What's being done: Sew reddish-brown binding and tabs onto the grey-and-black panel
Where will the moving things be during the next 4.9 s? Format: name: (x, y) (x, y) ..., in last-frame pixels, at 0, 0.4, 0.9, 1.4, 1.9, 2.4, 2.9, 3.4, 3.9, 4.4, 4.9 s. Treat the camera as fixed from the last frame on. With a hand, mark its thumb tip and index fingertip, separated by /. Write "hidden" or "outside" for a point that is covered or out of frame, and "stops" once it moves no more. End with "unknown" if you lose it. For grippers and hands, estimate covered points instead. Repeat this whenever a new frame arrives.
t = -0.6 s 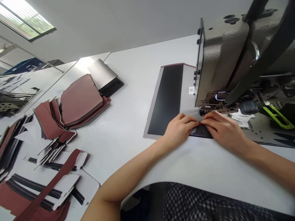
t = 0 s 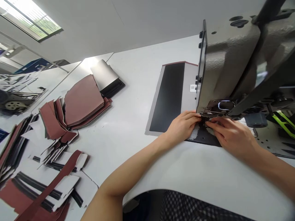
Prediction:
grey-and-black panel with reddish-brown binding: (178, 99) (177, 99) (167, 139) (176, 140) (167, 139) (165, 132) (167, 127) (163, 127) (167, 127) (170, 129) (168, 129)
left hand: (197, 121)/(202, 121) (197, 123)/(199, 124) (196, 134)/(198, 121) (139, 126)/(136, 117) (203, 153)/(206, 144) (197, 150)/(207, 140) (200, 141)/(207, 131) (188, 147)/(195, 140) (195, 155)/(195, 142) (196, 160)/(196, 152) (197, 160)/(198, 151)
right hand: (215, 128)/(206, 123) (216, 127)/(207, 124) (213, 145)/(210, 135) (216, 144)/(214, 136) (217, 149)/(214, 146) (220, 151)/(209, 149) (219, 144)/(208, 139) (212, 146)/(205, 141) (221, 144)/(208, 139) unknown

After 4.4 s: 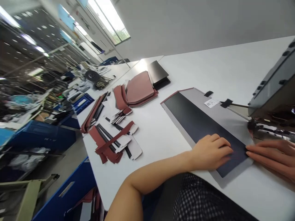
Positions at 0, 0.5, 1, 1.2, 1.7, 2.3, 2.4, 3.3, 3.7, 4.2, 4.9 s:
grey-and-black panel with reddish-brown binding: (207, 125) (206, 124) (203, 122) (203, 120) (202, 119) (202, 119) (202, 118) (205, 105) (205, 105) (195, 119) (196, 113)
left hand: (231, 159)/(231, 154) (234, 159)/(234, 153) (245, 173)/(234, 157) (239, 164)/(241, 157) (237, 165)/(239, 157) (239, 166)/(241, 158) (238, 166)/(242, 158) (238, 138)/(244, 134) (241, 138)/(244, 134) (233, 141)/(248, 151) (232, 137)/(245, 143)

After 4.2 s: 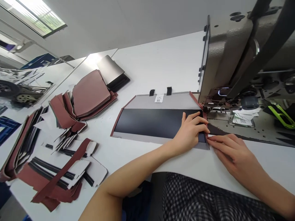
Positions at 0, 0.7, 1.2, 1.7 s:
grey-and-black panel with reddish-brown binding: (159, 118) (159, 110) (162, 98) (163, 94)
left hand: (196, 129)/(208, 135) (194, 126)/(205, 128) (194, 110)/(202, 114) (192, 102)/(200, 106)
right hand: (218, 149)/(208, 142) (216, 135)/(206, 133) (214, 123)/(205, 117) (214, 126)/(203, 118)

